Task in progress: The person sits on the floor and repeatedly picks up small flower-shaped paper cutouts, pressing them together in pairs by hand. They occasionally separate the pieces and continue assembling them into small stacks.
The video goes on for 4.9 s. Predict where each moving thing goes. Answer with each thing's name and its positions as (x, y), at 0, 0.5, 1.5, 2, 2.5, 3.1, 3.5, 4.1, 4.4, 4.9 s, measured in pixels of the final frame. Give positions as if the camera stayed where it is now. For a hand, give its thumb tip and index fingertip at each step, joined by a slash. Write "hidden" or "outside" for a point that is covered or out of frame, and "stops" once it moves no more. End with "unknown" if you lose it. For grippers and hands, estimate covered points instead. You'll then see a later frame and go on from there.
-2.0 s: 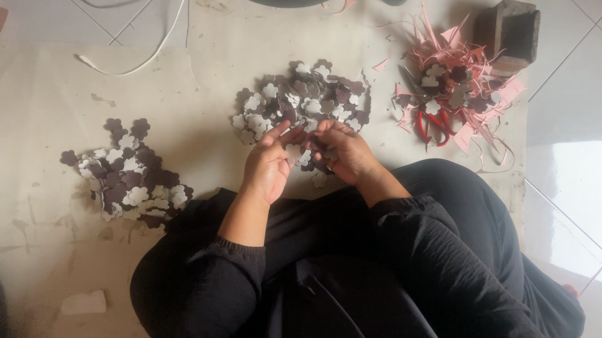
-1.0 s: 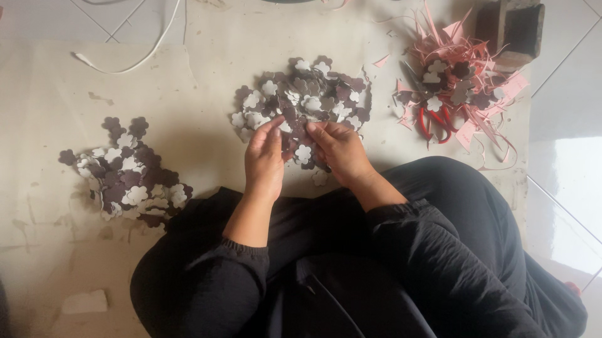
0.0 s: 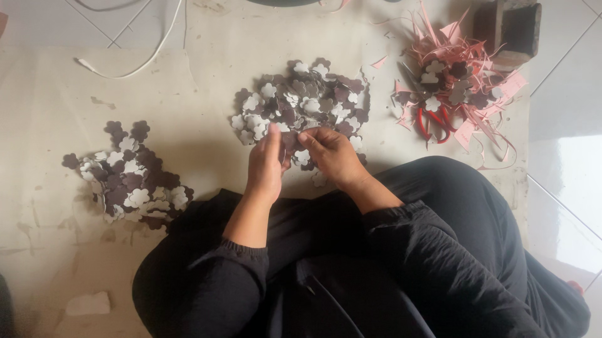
handful of brown and white flower cutouts: (293, 141) (304, 140) (303, 147) (301, 145) (286, 142) (276, 153) (270, 160) (293, 140) (301, 139) (293, 149)
left hand: (273, 125)/(292, 145) (302, 148)/(297, 124) (300, 149)/(308, 137) (300, 149)/(308, 132) (285, 138)/(287, 134) (265, 173)/(254, 166) (274, 167)/(265, 162) (287, 145)/(290, 139) (301, 144)/(299, 132) (290, 140)/(309, 132)
right hand: (304, 137)/(300, 141) (332, 123)/(327, 122) (304, 135)/(311, 141) (302, 138)/(328, 132) (320, 121)/(317, 122) (307, 134)/(305, 134) (305, 122)/(296, 135) (298, 136)/(293, 140) (303, 138)/(294, 136) (296, 143)/(290, 131)

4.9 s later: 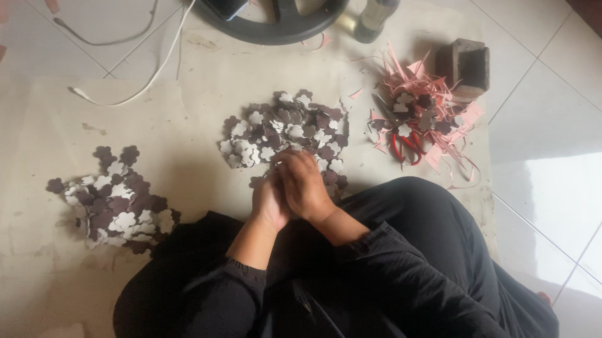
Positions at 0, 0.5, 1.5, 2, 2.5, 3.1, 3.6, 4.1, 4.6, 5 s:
red-handled scissors: (400, 136) (397, 132) (442, 121) (402, 142) (211, 112) (201, 98) stops
handful of brown and white flower cutouts: (279, 173) (275, 180) (279, 177) (294, 186) hidden hidden (134, 191) hidden hidden hidden
left hand: (277, 165)/(295, 157) (270, 162)/(278, 165) (277, 162)/(282, 163) (297, 170)/(301, 175) (342, 196)/(339, 201) (341, 186)/(337, 189) (135, 179)/(127, 181) (205, 180)/(205, 184) (278, 182)/(261, 170) (287, 181)/(272, 171)
right hand: (282, 166)/(276, 156) (392, 137)/(394, 143) (452, 139)/(440, 110) (410, 167)/(412, 138) (212, 134)/(207, 121) (189, 143)/(162, 114) (366, 163)/(362, 153) (319, 219)/(330, 199) (306, 174)/(318, 144) (290, 160)/(294, 157)

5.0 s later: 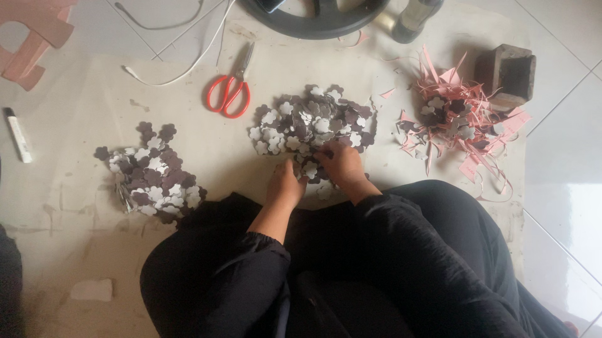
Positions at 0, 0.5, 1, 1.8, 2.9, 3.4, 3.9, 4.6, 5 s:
handful of brown and white flower cutouts: hidden (306, 161) (300, 164) (307, 158) (307, 149) (309, 149) stops
left hand: (309, 175)/(295, 163) (312, 165)/(301, 150) (305, 162)/(300, 156) (296, 158)/(304, 152) (306, 155)/(310, 145) (306, 153)/(307, 145) (312, 158)/(317, 153) (307, 158)/(306, 144) (308, 159)/(306, 146)
right hand: (314, 154)/(318, 151) (346, 149)/(342, 144) (371, 140)/(369, 136) (310, 164)/(315, 152) (320, 144)/(324, 148) (337, 143)/(341, 141) (321, 145)/(326, 140) (338, 141)/(339, 140) (325, 143)/(320, 145)

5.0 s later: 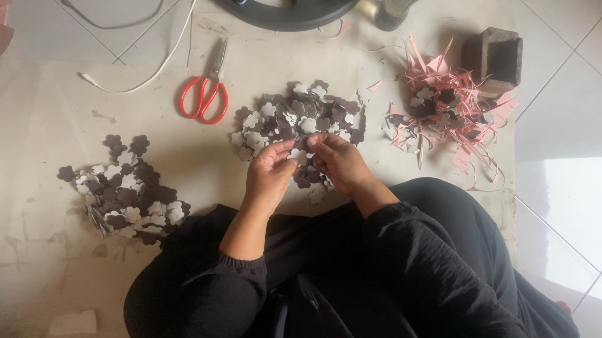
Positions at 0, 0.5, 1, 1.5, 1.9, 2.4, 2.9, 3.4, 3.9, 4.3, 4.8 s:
handful of brown and white flower cutouts: (298, 152) (297, 150) (295, 161) (261, 175) (119, 179) hidden hidden hidden hidden hidden hidden
handful of brown and white flower cutouts: hidden hidden hidden hidden hidden (327, 142) (307, 159) (306, 144) (306, 154) (307, 148) (305, 145)
left hand: (295, 159)/(293, 145) (292, 160)/(297, 161) (271, 147)/(289, 138) (253, 152)/(263, 147) (132, 164)/(123, 168) (179, 166)/(181, 139) (295, 148)/(318, 136) (303, 149)/(305, 146) (313, 155)/(317, 158) (292, 159)/(303, 134) (305, 154)/(304, 141)
right hand: (312, 141)/(307, 142) (315, 141)/(312, 139) (293, 166)/(298, 157) (272, 179)/(265, 164) (309, 161)/(328, 138) (314, 138)/(320, 136) (317, 162)/(310, 154) (328, 144)/(321, 136) (315, 147)/(317, 148) (321, 144)/(318, 142) (321, 141)/(312, 151)

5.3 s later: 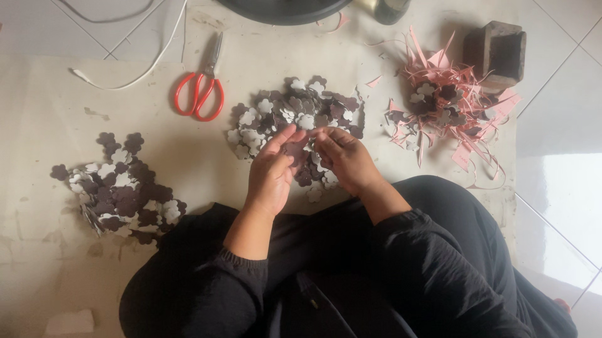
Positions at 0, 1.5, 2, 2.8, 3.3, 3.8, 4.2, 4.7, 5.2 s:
handful of brown and white flower cutouts: (296, 149) (297, 151) (300, 145) (298, 147) (298, 144) (301, 145) (288, 145) (298, 145) (315, 148)
left hand: (289, 153)/(293, 127) (282, 156)/(293, 129) (294, 154)/(295, 132) (299, 153)/(298, 131) (294, 151)/(293, 136) (299, 155)/(295, 136) (288, 151)/(285, 136) (297, 152)/(292, 133) (312, 158)/(310, 136)
right hand: (319, 132)/(310, 133) (319, 144)/(323, 138) (309, 144)/(311, 144) (306, 152)/(309, 141) (310, 143)/(308, 140) (340, 129)/(337, 130) (323, 127)/(321, 119) (322, 123)/(324, 122) (336, 154)/(330, 146)

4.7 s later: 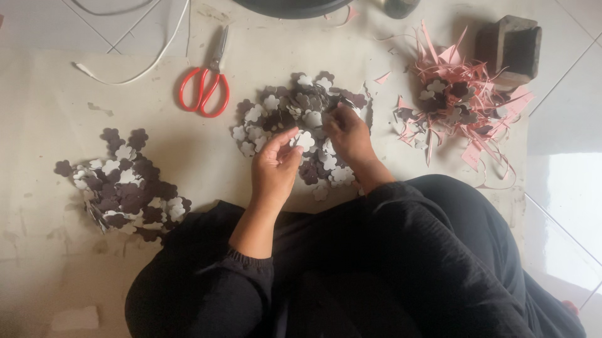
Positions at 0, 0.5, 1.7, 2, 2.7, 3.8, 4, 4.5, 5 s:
handful of brown and white flower cutouts: (303, 142) (321, 145) (324, 153) (320, 145) (317, 160) (300, 147) (308, 147) (313, 152) (307, 160)
left hand: (302, 149)/(297, 130) (317, 155)/(315, 133) (321, 164)/(321, 157) (309, 158)/(309, 150) (315, 164)/(308, 161) (294, 151)/(292, 139) (297, 150)/(297, 139) (292, 156)/(298, 130) (298, 151)/(311, 138)
right hand: (327, 120)/(330, 118) (342, 152)/(335, 143) (340, 154)/(338, 154) (336, 150)/(329, 150) (334, 148)/(328, 154) (371, 123)/(361, 116) (314, 163)/(316, 146) (329, 154)/(328, 149) (317, 165)/(309, 144)

